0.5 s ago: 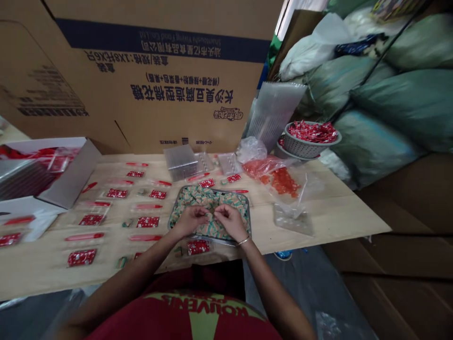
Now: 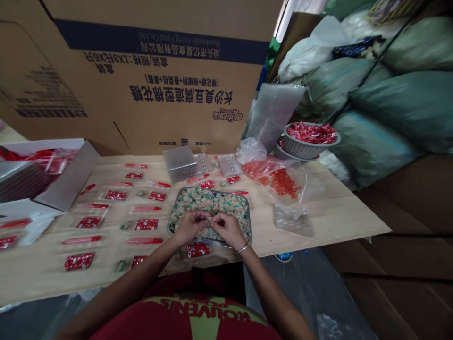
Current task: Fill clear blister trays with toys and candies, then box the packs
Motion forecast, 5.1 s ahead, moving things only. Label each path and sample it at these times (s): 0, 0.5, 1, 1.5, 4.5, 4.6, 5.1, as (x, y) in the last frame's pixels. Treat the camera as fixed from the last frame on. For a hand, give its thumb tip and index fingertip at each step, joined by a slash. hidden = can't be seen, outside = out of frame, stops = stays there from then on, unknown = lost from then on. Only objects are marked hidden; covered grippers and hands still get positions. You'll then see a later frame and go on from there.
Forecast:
small green and tan candy packet: (210, 220) (200, 214) (196, 221) (148, 227) hidden hidden hidden
left hand: (210, 223)/(210, 220) (205, 217)/(202, 214) (199, 225)/(199, 220) (151, 231)/(149, 229) unknown
right hand: (211, 224)/(211, 226) (217, 208)/(215, 209) (199, 221)/(199, 226) (151, 231)/(149, 229) (243, 190)/(239, 189) (239, 197)/(235, 195) (228, 211)/(224, 212)

